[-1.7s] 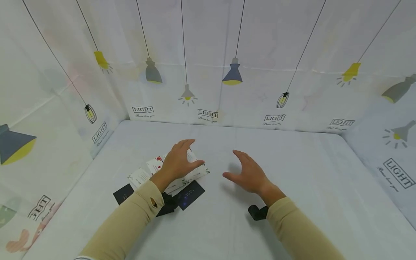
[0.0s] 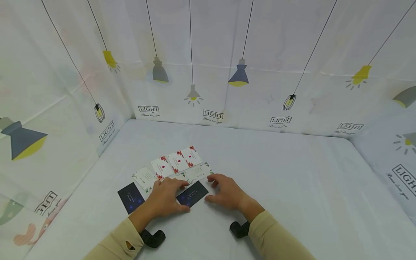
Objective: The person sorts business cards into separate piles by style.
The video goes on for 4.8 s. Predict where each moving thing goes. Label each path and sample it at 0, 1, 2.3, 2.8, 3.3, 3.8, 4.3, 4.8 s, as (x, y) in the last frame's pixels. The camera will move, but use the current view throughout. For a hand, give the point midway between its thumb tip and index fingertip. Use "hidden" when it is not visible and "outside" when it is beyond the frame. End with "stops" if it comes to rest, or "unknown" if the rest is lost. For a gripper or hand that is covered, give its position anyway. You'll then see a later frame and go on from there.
dark navy business card: (192, 195) (195, 196) (197, 193) (200, 189) (205, 183) (210, 176) (214, 169) (220, 159)
left hand: (196, 195) (193, 194) (194, 191) (196, 188) (200, 181) (204, 174) (208, 166) (214, 157)
right hand: (211, 186) (210, 189) (210, 189) (215, 186) (220, 181) (226, 174) (232, 168) (237, 160)

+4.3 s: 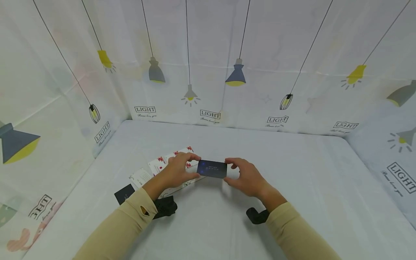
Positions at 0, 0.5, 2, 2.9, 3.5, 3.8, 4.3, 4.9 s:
dark navy business card: (212, 169) (218, 159) (224, 149) (224, 150) stops
left hand: (206, 167) (212, 157) (218, 148) stops
right hand: (229, 168) (235, 160) (240, 149) stops

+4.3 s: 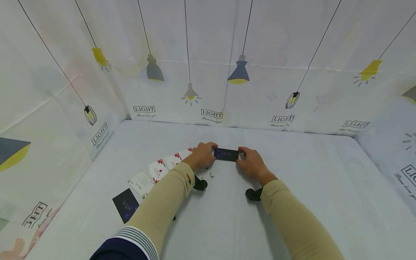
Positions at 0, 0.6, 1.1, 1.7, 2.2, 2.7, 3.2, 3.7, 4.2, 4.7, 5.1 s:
dark navy business card: (164, 221) (164, 221) (164, 221) (164, 221) (164, 221) (164, 221) (164, 221) (164, 221) (157, 226) stops
left hand: (222, 152) (221, 151) (220, 153) (204, 167) (182, 185) (166, 202) (158, 209) (158, 209) (160, 210) stops
right hand: (242, 153) (242, 153) (238, 155) (219, 167) (201, 181) (186, 193) (182, 201) (181, 202) (179, 205) stops

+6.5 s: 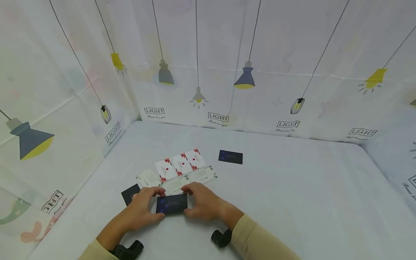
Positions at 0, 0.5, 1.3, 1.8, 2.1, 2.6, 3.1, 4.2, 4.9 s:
dark navy business card: (172, 204) (177, 198) (193, 180) (202, 172) (208, 167) (217, 161) (225, 158) (230, 156) (230, 156)
left hand: (172, 202) (176, 195) (191, 177) (201, 170) (208, 166) (217, 159) (224, 157) (229, 154) (228, 155)
right hand: (189, 198) (194, 193) (209, 178) (218, 171) (224, 166) (232, 161) (239, 158) (244, 156) (244, 156)

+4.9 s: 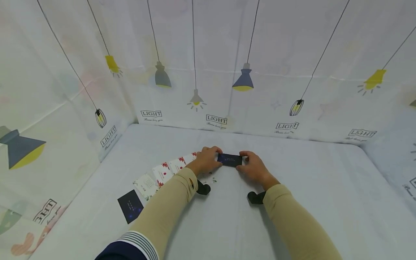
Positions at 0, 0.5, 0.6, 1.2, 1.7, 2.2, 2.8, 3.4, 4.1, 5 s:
dark navy business card: (131, 206) (131, 206) (131, 206) (131, 206) (131, 206) (131, 206) (131, 206) (131, 206) (131, 206) (121, 213)
left hand: (227, 158) (227, 158) (227, 158) (226, 157) (218, 159) (205, 164) (183, 170) (157, 180) (137, 192) (136, 196)
right hand: (244, 158) (244, 158) (244, 158) (244, 159) (240, 160) (228, 165) (207, 173) (185, 183) (158, 197) (149, 203)

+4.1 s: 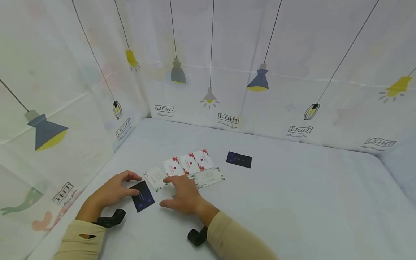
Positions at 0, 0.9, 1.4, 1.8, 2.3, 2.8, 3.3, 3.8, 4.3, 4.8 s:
dark navy business card: (142, 196) (141, 198) (146, 199) (149, 200) (150, 200) (150, 200) (152, 196) (165, 188) (190, 174) (212, 167)
left hand: (148, 184) (147, 187) (149, 189) (147, 191) (150, 192) (151, 193) (154, 193) (165, 185) (188, 170) (209, 163)
right hand: (168, 190) (158, 195) (166, 188) (173, 184) (165, 195) (166, 196) (169, 191) (183, 185) (207, 173) (228, 167)

